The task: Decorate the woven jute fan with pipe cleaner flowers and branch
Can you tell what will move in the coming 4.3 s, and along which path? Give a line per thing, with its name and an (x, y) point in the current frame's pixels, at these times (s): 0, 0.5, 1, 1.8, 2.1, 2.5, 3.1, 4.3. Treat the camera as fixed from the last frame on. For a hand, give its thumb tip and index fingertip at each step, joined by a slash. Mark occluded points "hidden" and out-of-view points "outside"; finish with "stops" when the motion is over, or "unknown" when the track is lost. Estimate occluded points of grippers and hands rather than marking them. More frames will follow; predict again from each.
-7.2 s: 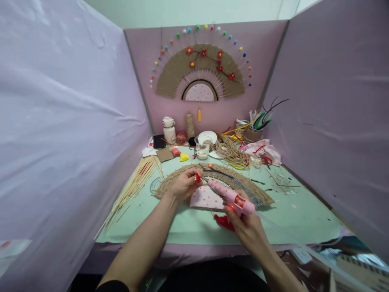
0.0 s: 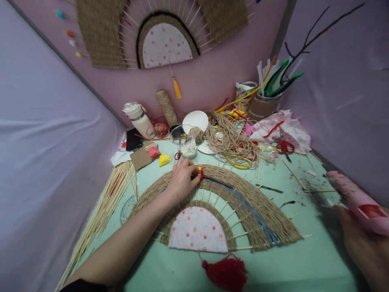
left hand: (201, 174)/(200, 176) (191, 178)/(191, 175) (193, 188)/(198, 182) (193, 195)/(195, 178) (194, 195)/(196, 179) (194, 195)/(197, 178) (194, 195)/(196, 178) (172, 182)/(172, 174)

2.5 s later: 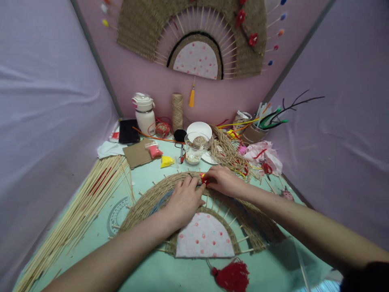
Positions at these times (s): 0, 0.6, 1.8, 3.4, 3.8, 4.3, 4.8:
yellow pipe cleaner: (238, 123) (238, 123) (238, 123) (238, 123) (238, 123) (247, 117) (273, 78)
left hand: (203, 200)/(206, 184) (204, 201)/(206, 184) (186, 185)/(182, 177) (174, 179)/(175, 176) (174, 179)/(175, 176) (172, 179)/(175, 175) (175, 182)/(175, 176)
right hand: (208, 184)/(204, 180) (214, 185)/(210, 177) (218, 187)/(209, 185) unknown

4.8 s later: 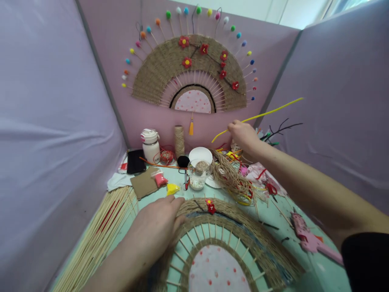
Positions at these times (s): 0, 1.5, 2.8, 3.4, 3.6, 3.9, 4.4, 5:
left hand: (184, 213)/(183, 206) (205, 248)/(201, 244) (208, 252)/(204, 244) (206, 245)/(196, 237) (204, 246)/(203, 233) (207, 254)/(209, 243) (206, 250)/(206, 238) (210, 253)/(210, 238)
right hand: (232, 130)/(231, 132) (216, 251)/(208, 247) (211, 253)/(200, 242) (217, 257)/(204, 242) (218, 254)/(205, 244) (220, 259)/(207, 250) (215, 253)/(210, 241) (212, 249)/(206, 239)

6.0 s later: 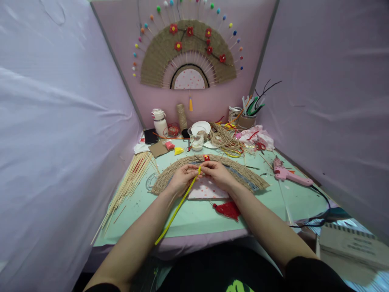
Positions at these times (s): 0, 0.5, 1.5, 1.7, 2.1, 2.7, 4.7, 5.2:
yellow pipe cleaner: (179, 207) (178, 209) (175, 209) (179, 209) (187, 211) (186, 212) (200, 204) (196, 207)
right hand: (200, 168)/(199, 168) (200, 171)/(199, 171) (199, 170)/(200, 172) (198, 171)/(199, 172) (200, 168)/(199, 168) (199, 168)/(199, 171) stops

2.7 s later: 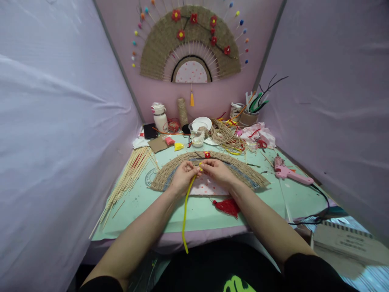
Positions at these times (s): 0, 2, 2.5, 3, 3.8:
yellow pipe cleaner: (185, 208) (199, 201) (196, 203) (191, 203) (191, 203)
white cable: hidden hidden hidden (153, 261) (171, 274)
right hand: (200, 165)/(199, 167) (201, 171)/(202, 172) (202, 167)/(202, 169) (138, 279)/outside outside

